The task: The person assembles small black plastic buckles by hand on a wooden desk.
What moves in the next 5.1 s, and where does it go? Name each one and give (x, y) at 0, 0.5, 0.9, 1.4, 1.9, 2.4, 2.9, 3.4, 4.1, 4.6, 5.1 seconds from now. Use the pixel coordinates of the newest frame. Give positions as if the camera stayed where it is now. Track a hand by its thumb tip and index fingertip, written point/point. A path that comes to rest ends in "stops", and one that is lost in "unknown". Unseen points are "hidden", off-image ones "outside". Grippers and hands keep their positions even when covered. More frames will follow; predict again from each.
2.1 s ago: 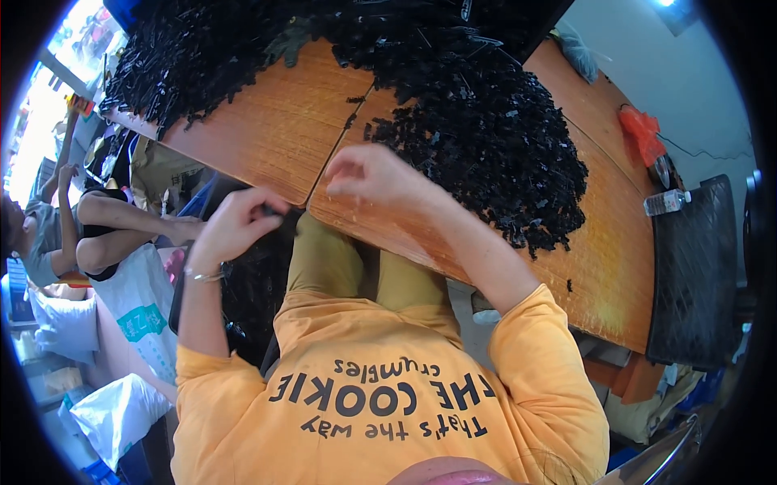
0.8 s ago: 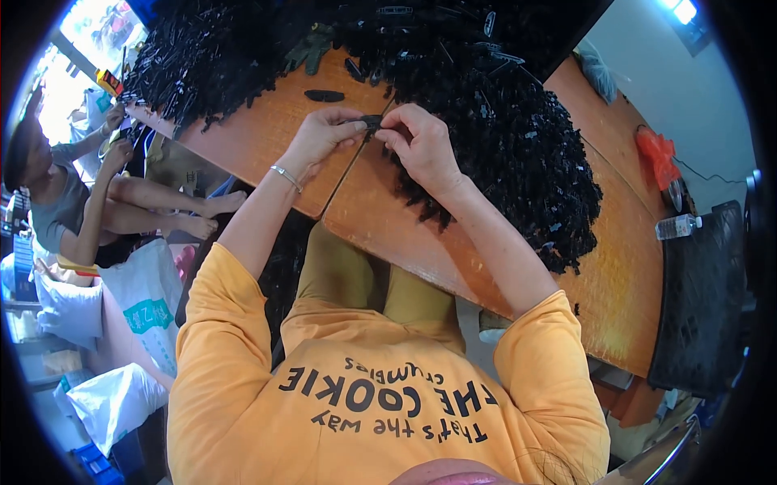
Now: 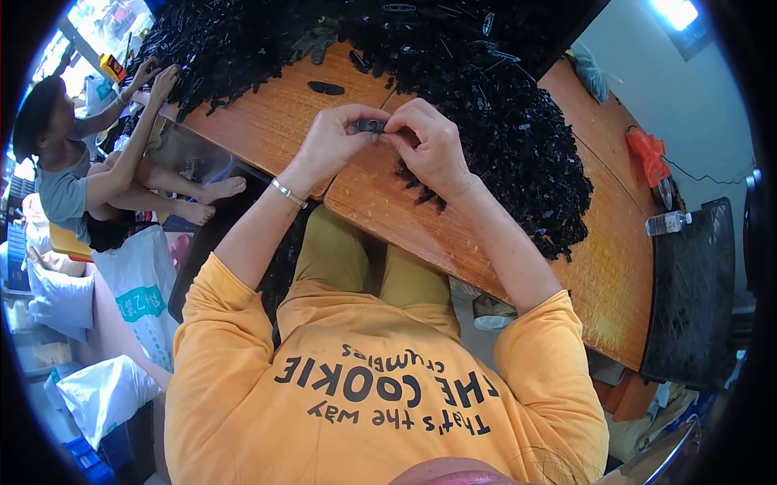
black oblong plastic buckle: (369, 125) (379, 143) (366, 131) (361, 143) (304, 195) hidden hidden hidden hidden hidden hidden
black oblong plastic buckle: (325, 87) (325, 87) (325, 87) (325, 87) (325, 87) (325, 87) (345, 102) (368, 112) (362, 132) (364, 154) hidden
left hand: (381, 135)/(386, 120) (367, 140)/(382, 128) (368, 143)/(372, 122) (371, 153)/(373, 135) (306, 191)/(315, 176) (309, 109)/(313, 89) (340, 97)/(342, 100) (355, 107)/(364, 101) (360, 137)/(359, 113) (372, 165)/(372, 153) (241, 199)/(240, 195)
right hand: (391, 134)/(394, 128) (387, 142)/(391, 135) (383, 139)/(386, 133) (373, 159)/(381, 149) (337, 197)/(348, 190) (381, 125)/(375, 121) (376, 125)/(384, 120) (388, 131)/(392, 126) (372, 143)/(377, 141) (362, 182)/(382, 173) (384, 194)/(391, 193)

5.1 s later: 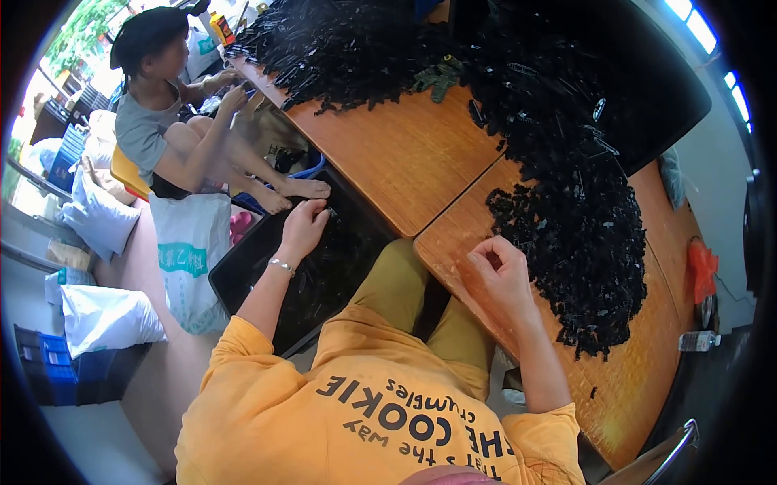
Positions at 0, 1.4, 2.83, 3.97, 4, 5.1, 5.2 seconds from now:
black oblong plastic buckle: (476, 113) (471, 141) (477, 182) hidden hidden hidden hidden
left hand: (327, 209)/(326, 204) (474, 148)/(463, 140) (472, 184)/(475, 163) (369, 217)/(378, 200) (356, 216)/(365, 199) (513, 176)/(513, 161) (502, 181)/(502, 170)
right hand: (472, 256)/(478, 257) (501, 248)/(506, 248) (490, 192)/(496, 189) (503, 201)/(506, 195) (522, 191)/(523, 185) (537, 214)/(537, 210) (535, 215)/(536, 210)

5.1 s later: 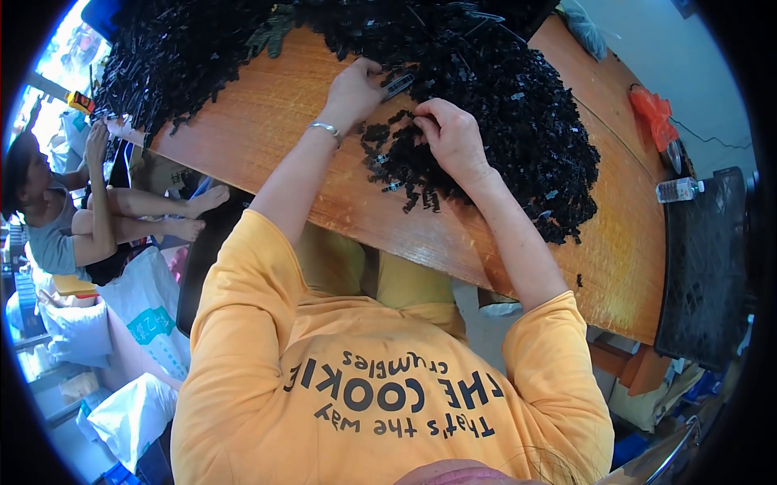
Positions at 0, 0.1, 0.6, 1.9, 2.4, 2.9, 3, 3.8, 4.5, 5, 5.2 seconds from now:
black oblong plastic buckle: (397, 84) (385, 92) hidden (367, 114) (366, 135) hidden hidden hidden hidden hidden hidden
left hand: (383, 89)/(378, 73) (373, 100)/(369, 88) (382, 111)/(379, 97) (388, 129)/(386, 108) (368, 144)/(375, 124) (238, 229)/(241, 217) (236, 213)/(238, 202) (407, 59)/(408, 45) (372, 77)/(370, 62) (373, 83)/(377, 66) (370, 85)/(375, 68)
right hand: (421, 117)/(420, 113) (420, 119)/(419, 113) (421, 119)/(422, 115) (394, 121)/(394, 115) (379, 149)/(386, 137) (364, 120)/(364, 113) (368, 101)/(366, 96) (401, 141)/(415, 128) (400, 105)/(405, 102) (394, 81)/(396, 77) (394, 90)/(398, 85)

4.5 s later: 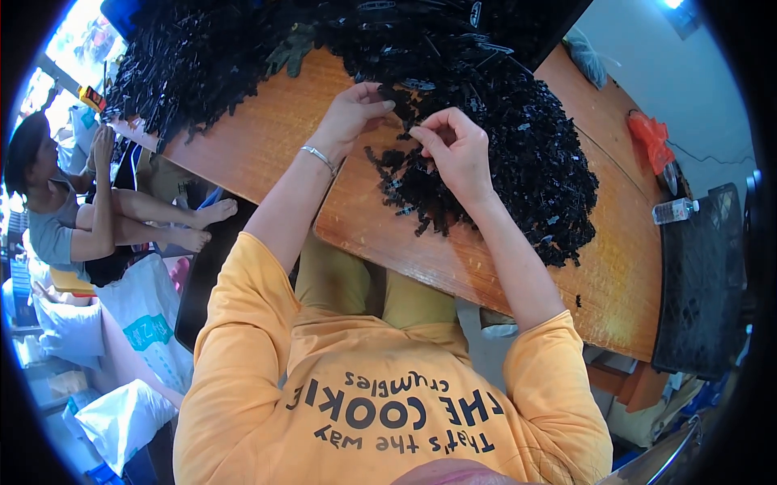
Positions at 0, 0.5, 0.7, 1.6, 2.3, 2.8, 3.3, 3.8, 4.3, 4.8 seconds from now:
black oblong plastic buckle: hidden hidden hidden hidden (362, 72) (351, 90) (353, 122) (357, 146) (299, 196) hidden
left hand: (389, 105)/(387, 90) (392, 111)/(396, 95) (390, 113)/(394, 97) (259, 244)/(262, 228) (364, 80)/(360, 65) (341, 97)/(334, 86) (358, 128)/(360, 109) (361, 157)/(359, 141) (291, 199)/(295, 184) (306, 163)/(309, 156)
right hand: (417, 134)/(422, 131) (413, 111)/(416, 107) (412, 120)/(417, 115) (357, 142)/(364, 137) (384, 132)/(381, 127) (386, 131)/(386, 125) (376, 121)/(375, 117) (375, 156)/(379, 145) (348, 168)/(352, 159) (376, 164)/(377, 156)

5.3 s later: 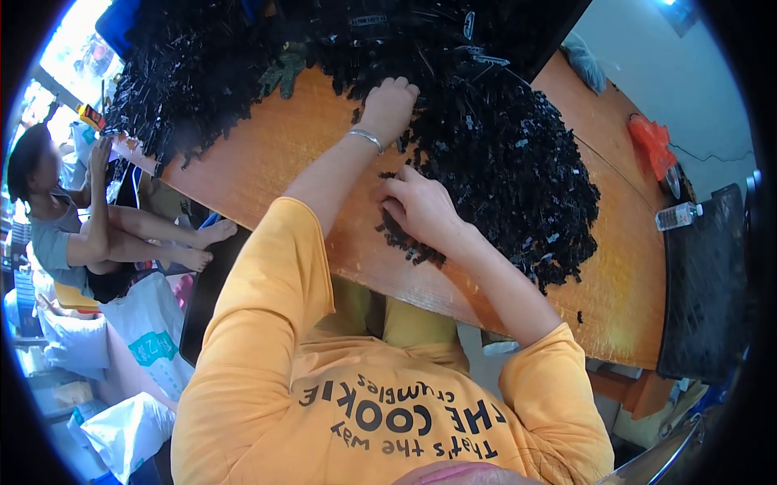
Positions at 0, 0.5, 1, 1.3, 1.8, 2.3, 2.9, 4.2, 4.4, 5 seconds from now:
black oblong plastic buckle: (402, 114) (392, 124) (381, 135) (368, 145) (357, 177) hidden hidden hidden hidden hidden
left hand: (406, 102)/(414, 95) (397, 117)/(396, 108) (376, 140)/(375, 121) (371, 159)/(371, 135) (370, 187)/(370, 169) (248, 272)/(247, 251) (364, 138)/(364, 123) (344, 170)/(353, 153) (341, 174)/(353, 154) (362, 188)/(364, 155)
right hand: (389, 203)/(383, 198) (401, 198)/(403, 192) (404, 149)/(405, 145) (383, 156)/(387, 153) (363, 204)/(375, 188) (379, 155)/(377, 149) (411, 163)/(411, 154) (378, 179)/(382, 166) (382, 178)/(380, 167) (373, 178)/(376, 174)

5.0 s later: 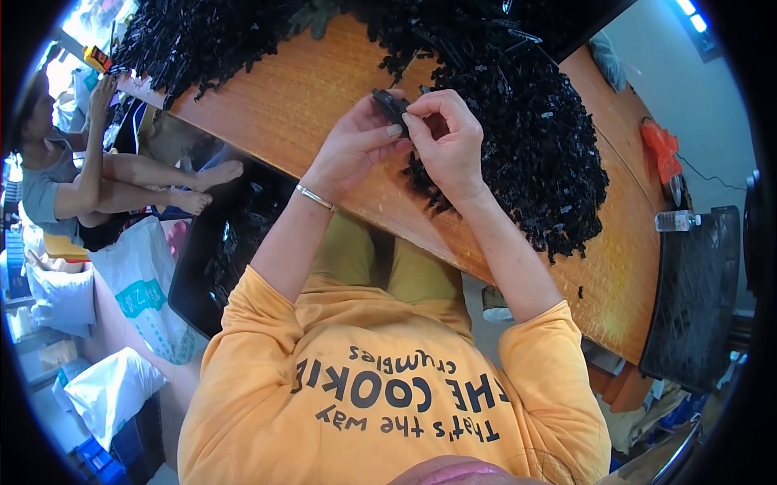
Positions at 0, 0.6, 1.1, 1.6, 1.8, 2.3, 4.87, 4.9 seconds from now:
black oblong plastic buckle: (392, 110) (375, 134) (242, 197) hidden hidden hidden hidden hidden
left hand: (396, 126)/(399, 96) (387, 147)/(389, 131) (244, 186)/(252, 185) (270, 147)/(265, 137) (356, 51)/(343, 35) (405, 36)/(394, 15) (379, 146)/(377, 116) (380, 146)/(377, 117)
right hand: (409, 117)/(414, 113) (381, 160)/(399, 152) (412, 105)/(418, 99) (428, 102)/(429, 94) (425, 105)/(426, 99) (424, 115)/(426, 107) (389, 146)/(395, 135) (387, 150)/(394, 136)

